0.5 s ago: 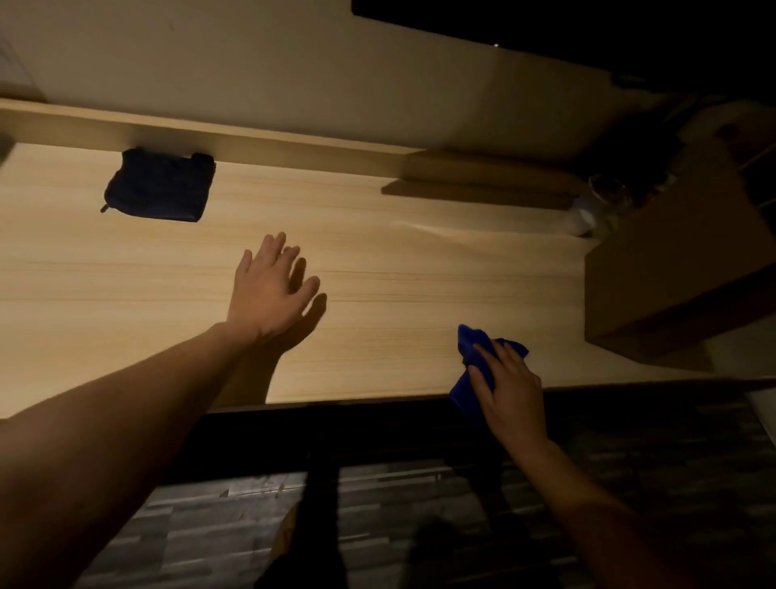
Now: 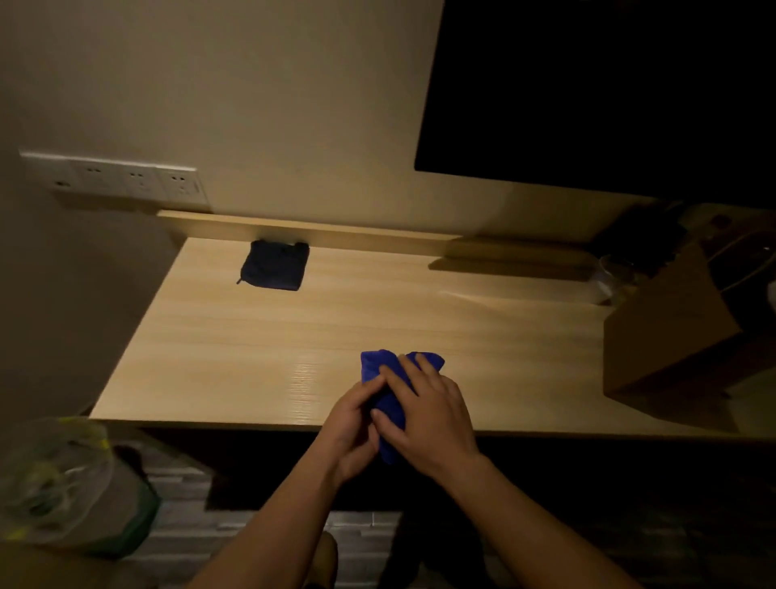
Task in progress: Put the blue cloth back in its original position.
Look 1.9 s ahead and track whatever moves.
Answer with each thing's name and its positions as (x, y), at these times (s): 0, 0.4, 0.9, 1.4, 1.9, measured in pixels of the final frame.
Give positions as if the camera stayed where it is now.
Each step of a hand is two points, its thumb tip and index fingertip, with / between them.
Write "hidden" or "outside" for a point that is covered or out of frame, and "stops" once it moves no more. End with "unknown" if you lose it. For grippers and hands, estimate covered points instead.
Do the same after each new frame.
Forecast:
blue cloth: (394, 389) (298, 366) (190, 283) (201, 261) (207, 261)
left hand: (388, 381)/(404, 377) (275, 342)/(289, 334) (170, 268)/(182, 263) (189, 258)/(183, 235) (206, 268)/(200, 244)
right hand: (377, 409)/(384, 364) (318, 333)/(348, 321) (218, 261)/(217, 264) (212, 260)/(229, 245) (208, 268)/(228, 247)

